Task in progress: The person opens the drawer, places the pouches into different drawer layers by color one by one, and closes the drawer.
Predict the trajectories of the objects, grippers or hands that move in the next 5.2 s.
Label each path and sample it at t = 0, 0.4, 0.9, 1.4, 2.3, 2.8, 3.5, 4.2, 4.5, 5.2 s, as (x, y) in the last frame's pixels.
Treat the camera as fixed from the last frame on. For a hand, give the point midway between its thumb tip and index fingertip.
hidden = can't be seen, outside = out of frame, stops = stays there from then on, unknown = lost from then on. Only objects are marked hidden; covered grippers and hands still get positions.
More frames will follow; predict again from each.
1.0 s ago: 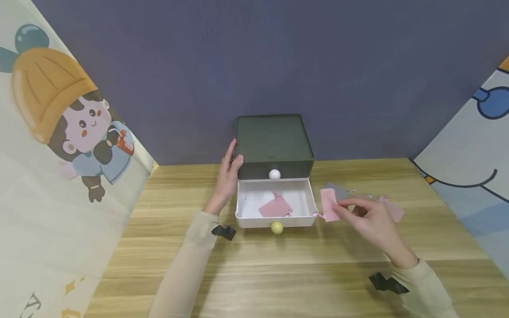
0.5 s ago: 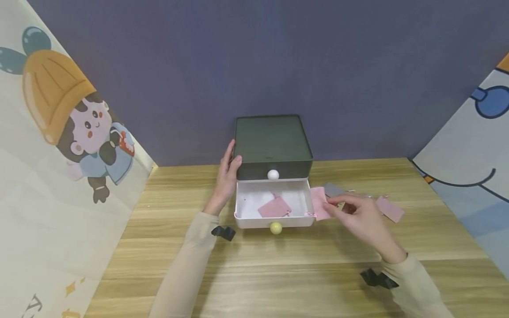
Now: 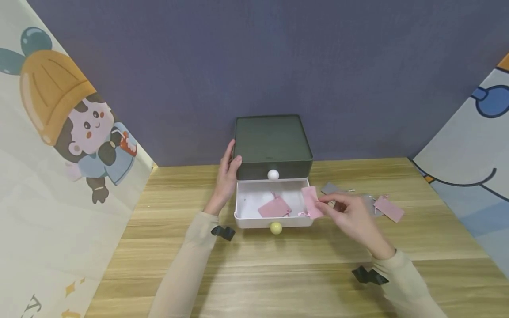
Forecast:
pink drawstring pouch: (312, 202) (302, 201) (293, 199) (290, 199) (284, 201) stops
right hand: (321, 206) (311, 205) (301, 201) (297, 201) (298, 198) (306, 197) (313, 197) (330, 203) (336, 206) (353, 210)

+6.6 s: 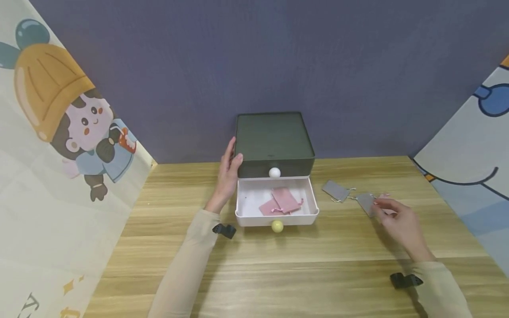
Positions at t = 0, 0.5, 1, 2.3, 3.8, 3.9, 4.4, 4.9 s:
right hand: (380, 205) (390, 204) (397, 206) (399, 212) (395, 212) (394, 212) (387, 210) (383, 209)

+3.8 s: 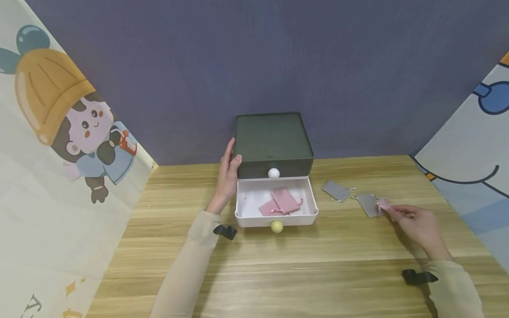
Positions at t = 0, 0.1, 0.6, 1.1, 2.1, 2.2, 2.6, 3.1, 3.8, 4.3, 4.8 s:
pink drawstring pouch: (387, 207) (385, 206) (378, 205) (375, 204) (362, 204) (359, 204) (349, 203) (336, 199) (323, 184) (307, 187) (297, 185)
right hand: (395, 212) (394, 212) (388, 210) (383, 209) (371, 211) (368, 211) (358, 209) (346, 206) (330, 192) (314, 194) (305, 192)

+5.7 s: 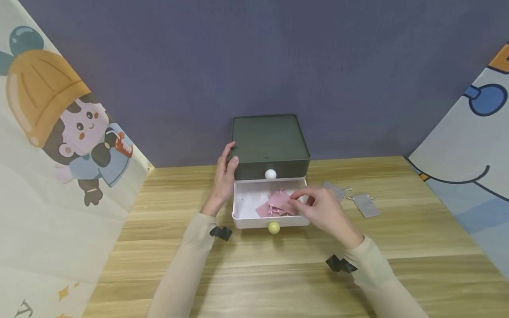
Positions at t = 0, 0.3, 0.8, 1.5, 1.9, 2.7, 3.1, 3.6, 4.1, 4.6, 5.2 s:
pink drawstring pouch: (282, 201) (296, 195) stops
white drawer with yellow knob: (273, 205) (273, 205) (273, 206) (273, 205) (278, 202) (278, 200) (277, 199) (277, 197) (277, 195) stops
right hand: (292, 204) (292, 210) (278, 235) (276, 233) (282, 228) (282, 222) (281, 219) (281, 215) (280, 211) (280, 208) (279, 204)

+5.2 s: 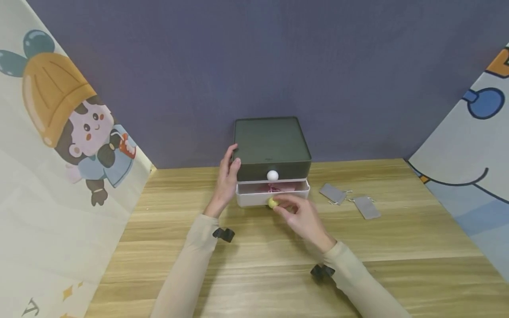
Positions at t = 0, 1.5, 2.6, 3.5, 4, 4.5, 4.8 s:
right hand: (275, 206) (274, 194) (278, 205) (272, 207) stops

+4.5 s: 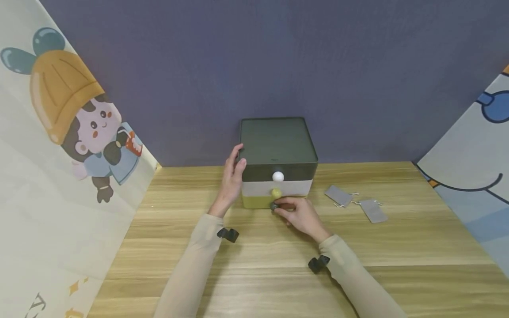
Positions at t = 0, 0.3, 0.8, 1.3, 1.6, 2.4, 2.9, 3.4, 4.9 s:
yellow drawer with dark knob: (272, 202) (273, 204) (273, 206) (273, 207) (274, 208) (274, 211) (275, 213) (276, 214) (276, 217)
right hand: (276, 210) (276, 212) (277, 214) (277, 217) (277, 219) (278, 224) (278, 230) (278, 233) (284, 237)

